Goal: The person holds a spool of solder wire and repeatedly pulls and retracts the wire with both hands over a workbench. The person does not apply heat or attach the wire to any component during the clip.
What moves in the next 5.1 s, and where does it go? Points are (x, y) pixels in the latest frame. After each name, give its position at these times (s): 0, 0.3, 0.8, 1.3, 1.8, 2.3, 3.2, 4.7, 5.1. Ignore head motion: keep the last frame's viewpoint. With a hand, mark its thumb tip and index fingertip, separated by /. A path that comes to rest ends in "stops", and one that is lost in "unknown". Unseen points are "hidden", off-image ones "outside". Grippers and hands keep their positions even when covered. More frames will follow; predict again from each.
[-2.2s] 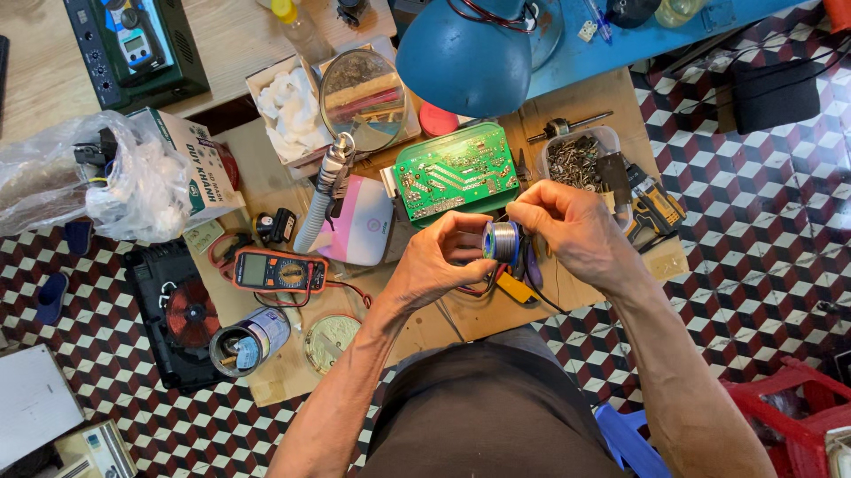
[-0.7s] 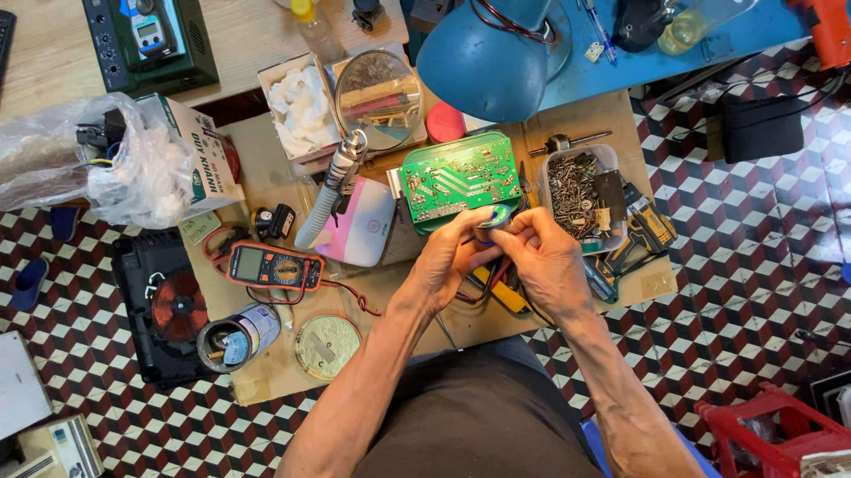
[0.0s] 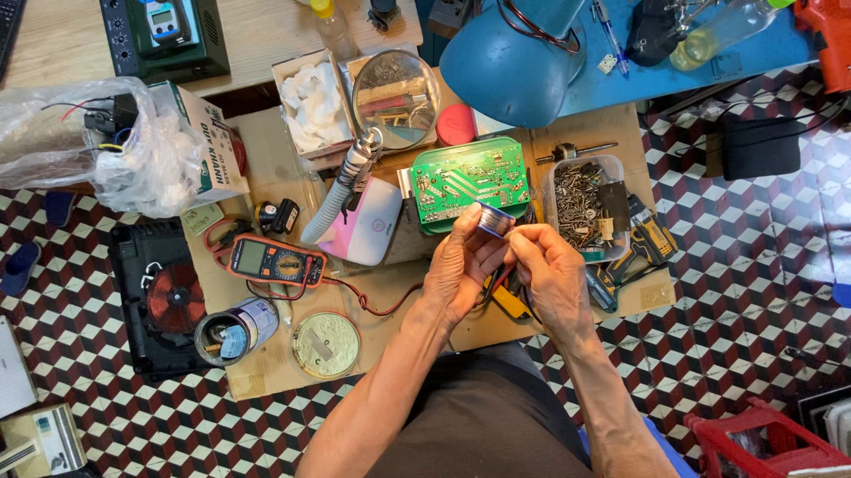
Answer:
blue spool of solder wire: (493, 222) (494, 227) (491, 228) (497, 227) (493, 223) (497, 233) (516, 258) (505, 244) (518, 262)
left hand: (471, 216)/(489, 215) (472, 217)/(486, 214) (467, 217)/(482, 219) (473, 221)/(495, 222) (486, 231)/(483, 216) (497, 238)/(497, 216) (499, 239)/(518, 260) (497, 246)/(508, 222) (520, 280)/(516, 235)
right hand: (517, 239)/(509, 239) (511, 244)/(506, 247) (506, 248)/(512, 230) (502, 252)/(515, 237) (501, 248)/(510, 230) (530, 252)/(525, 235) (526, 215)/(525, 207) (521, 238)/(516, 230) (529, 222)/(528, 208)

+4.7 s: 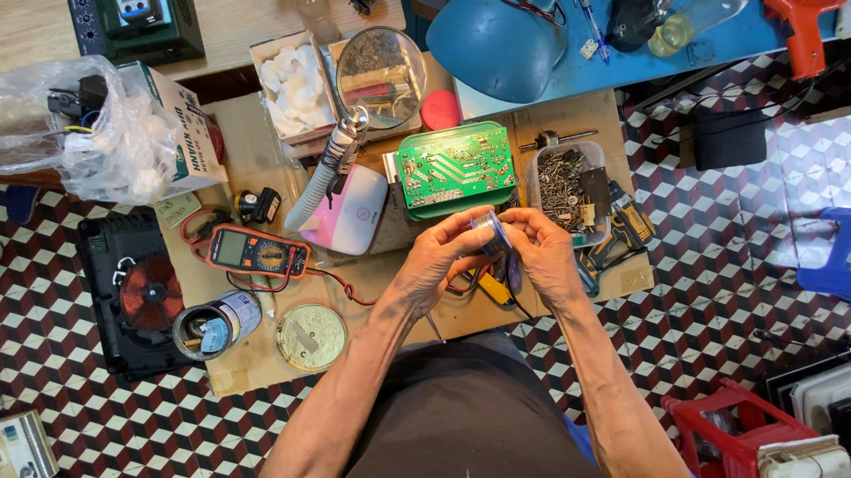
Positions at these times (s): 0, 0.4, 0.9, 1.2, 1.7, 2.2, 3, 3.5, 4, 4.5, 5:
blue spool of solder wire: (491, 234) (504, 250) (496, 240) (482, 227) (478, 218) (457, 205) (487, 226) (495, 247) (500, 247) (480, 217) (481, 218)
left hand: (484, 234)/(493, 212) (507, 268)/(502, 224) (492, 249)/(497, 222) (470, 223)/(483, 211) (472, 216)/(479, 207) (438, 196)/(453, 196) (491, 247)/(488, 210) (495, 271)/(497, 230) (497, 270)/(496, 232) (464, 216)/(478, 205) (463, 211)/(477, 210)
right hand: (506, 228)/(500, 220) (514, 212)/(512, 198) (504, 227)/(500, 212) (501, 236)/(492, 232) (503, 244)/(499, 250) (519, 253)/(514, 256) (507, 203)/(505, 209) (507, 189)/(504, 200) (508, 202)/(502, 208) (501, 224)/(490, 231) (507, 229)/(503, 233)

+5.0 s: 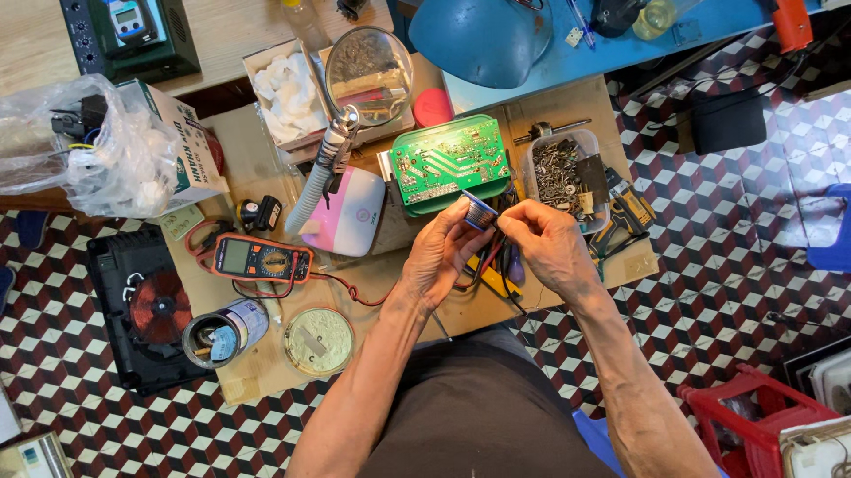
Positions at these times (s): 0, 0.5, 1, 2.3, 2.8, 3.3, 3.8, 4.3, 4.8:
blue spool of solder wire: (477, 212) (481, 210) (466, 201) (475, 202) (455, 192) (465, 196) (486, 219) (494, 226) (494, 228)
left hand: (458, 207)/(474, 205) (466, 206)/(473, 198) (442, 193)/(457, 190) (465, 201)/(464, 191) (433, 188)/(446, 182) (464, 197)/(456, 179) (481, 217)/(483, 199) (490, 235)/(494, 206) (491, 244)/(492, 207)
right hand: (504, 222)/(500, 227) (509, 219)/(508, 223) (540, 214)/(531, 218) (491, 221)/(496, 204) (496, 220)/(499, 216) (494, 218)/(498, 215) (496, 197)/(502, 191) (505, 194)/(507, 190) (508, 197)/(507, 201)

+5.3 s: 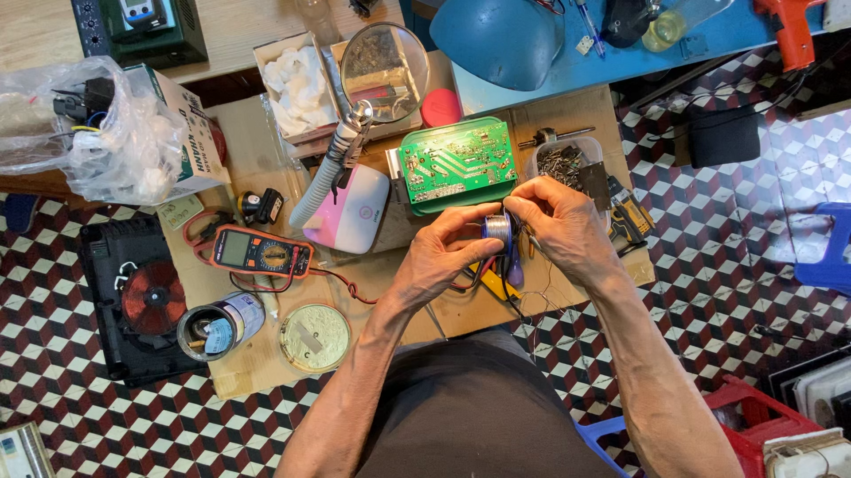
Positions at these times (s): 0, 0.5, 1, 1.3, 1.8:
blue spool of solder wire: (499, 232) (491, 233) (476, 219) (482, 213) (494, 209)
left hand: (494, 247)/(497, 207) (475, 234)/(486, 213) (451, 210)/(469, 210) (471, 215)/(476, 198) (497, 216)/(487, 191)
right hand: (512, 202)/(511, 204) (505, 210)/(496, 219) (502, 229)/(488, 231) (496, 223)/(487, 226) (544, 290)/(545, 284)

